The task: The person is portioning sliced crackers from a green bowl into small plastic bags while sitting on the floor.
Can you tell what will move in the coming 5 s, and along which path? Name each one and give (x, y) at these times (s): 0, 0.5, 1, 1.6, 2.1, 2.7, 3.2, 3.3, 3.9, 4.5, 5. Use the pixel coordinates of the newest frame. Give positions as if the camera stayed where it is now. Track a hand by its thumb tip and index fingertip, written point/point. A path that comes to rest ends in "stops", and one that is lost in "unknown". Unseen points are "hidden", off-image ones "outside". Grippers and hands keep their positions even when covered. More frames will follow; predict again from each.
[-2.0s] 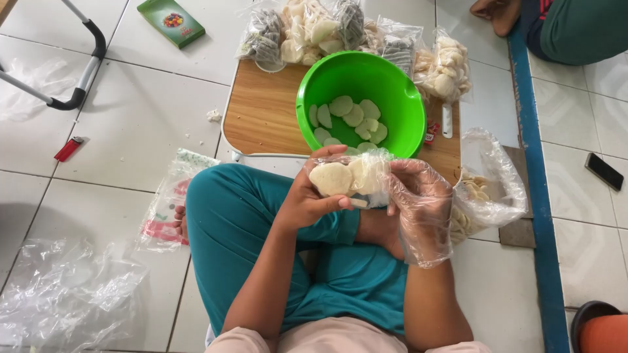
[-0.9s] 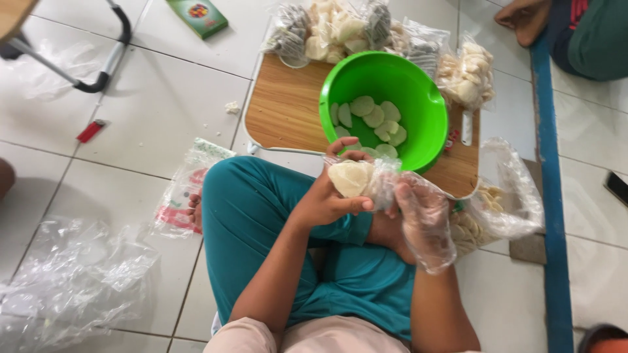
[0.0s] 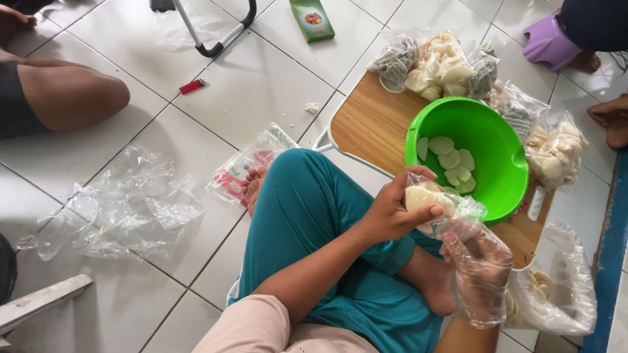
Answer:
small clear plastic bag of cracker slices: (439, 206) (437, 208) (428, 203) (429, 204) (444, 214) (434, 188) (438, 199) (439, 202) (430, 189) stops
left hand: (439, 212)/(434, 178) (437, 226)/(441, 193) (433, 225)/(431, 193) (436, 202)/(433, 183) (445, 214)/(447, 189) (411, 169)/(423, 157) (417, 174)/(432, 164) (419, 175)/(434, 165) (404, 166)/(421, 158) stops
right hand: (446, 238)/(449, 235) (439, 228)/(447, 227) (431, 226)/(437, 225) (434, 217)/(447, 220) (467, 229)/(475, 230) (460, 228)/(486, 202) (448, 237)/(482, 220) (446, 235)/(472, 223) (536, 267)/(593, 214) (554, 310)/(583, 213) (478, 254)/(555, 214)

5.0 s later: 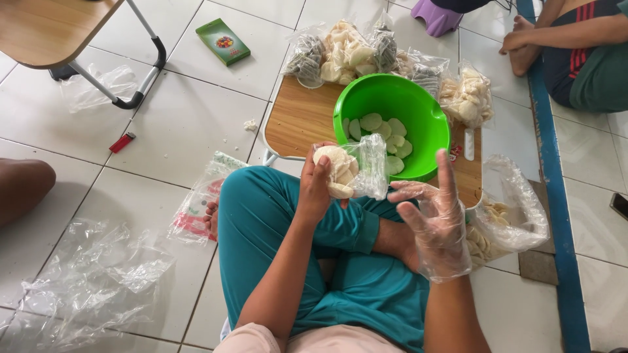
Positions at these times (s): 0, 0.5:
right hand: (396, 209)/(441, 151) (389, 202)/(407, 221)

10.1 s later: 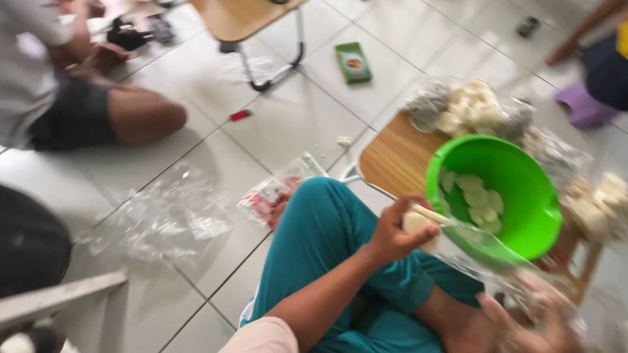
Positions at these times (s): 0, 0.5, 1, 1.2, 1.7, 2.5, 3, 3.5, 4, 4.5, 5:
small clear plastic bag of cracker slices: (461, 245) (466, 236) (461, 239) (459, 241) (454, 255) (447, 258) (438, 262) (440, 259) (441, 254) (444, 240) (389, 155)
left hand: (438, 231)/(429, 207) (429, 213)/(420, 195) (428, 220)/(418, 198) (427, 220)/(417, 198) (421, 215)/(424, 202) (405, 208)/(414, 199) (391, 225)/(402, 200) (395, 215)/(405, 199) (397, 216)/(406, 196) (397, 206)/(402, 189) (350, 164)/(374, 163)
right hand: (482, 295)/(514, 284) (517, 286)/(528, 277) (541, 287)/(542, 284) (558, 301)/(580, 277) (512, 301)/(521, 293) (529, 291)/(540, 286) (522, 295)/(531, 298) (523, 292)/(546, 288) (536, 289)/(552, 289) (508, 297)/(515, 293) (534, 261)/(541, 258)

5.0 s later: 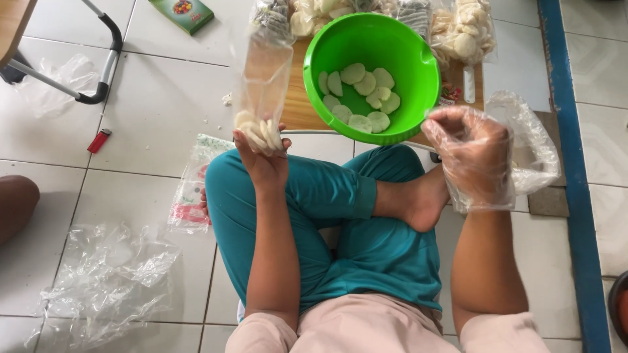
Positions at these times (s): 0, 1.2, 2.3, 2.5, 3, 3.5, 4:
small clear plastic bag of cracker slices: (262, 98) (303, 106) (321, 121) (324, 123) (321, 126) (310, 131) (308, 131)
small stack of white cracker slices: hidden (401, 50) (337, 117) (330, 121) (321, 124) (312, 127) (311, 131)
left hand: (230, 133)/(256, 115) (254, 128)/(257, 113) (281, 135)/(274, 110) (288, 143)/(274, 106) (297, 155)/(259, 103) (293, 154)/(259, 104) (292, 152)/(262, 104)
right hand: (427, 121)/(430, 115) (419, 48)/(406, 41) (364, 143)/(349, 116) (359, 144)/(342, 123) (333, 138)/(334, 113) (326, 136)/(333, 120) (327, 139)/(332, 129)

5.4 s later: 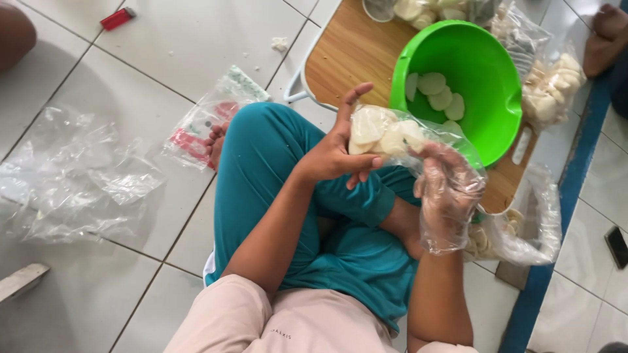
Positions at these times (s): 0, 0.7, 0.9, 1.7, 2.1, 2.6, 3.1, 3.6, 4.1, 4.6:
small clear plastic bag of cracker slices: (404, 140) (400, 147) (398, 149) (396, 154) (390, 147) (387, 141) (385, 139) (397, 155) (406, 187) (456, 216)
small stack of white cracker slices: (401, 138) (399, 146) (397, 151) (389, 159) (386, 156) (380, 149) (379, 149) (392, 166) (397, 192) (446, 222)
left hand: (377, 160)/(364, 81) (372, 149)/(368, 87) (376, 169)/(372, 96) (380, 165)/(376, 103) (375, 158)/(370, 97) (373, 158)/(369, 93) (371, 141)/(365, 96) (364, 149)/(374, 107) (386, 177)/(394, 138) (434, 209)/(437, 165)
right hand: (427, 156)/(431, 147) (422, 167)/(425, 147) (409, 168)/(419, 153) (399, 171)/(406, 166) (391, 165)/(397, 160) (388, 158)/(397, 159) (389, 154)/(396, 157) (405, 174)/(415, 173) (402, 204)/(410, 208) (456, 237)/(467, 237)

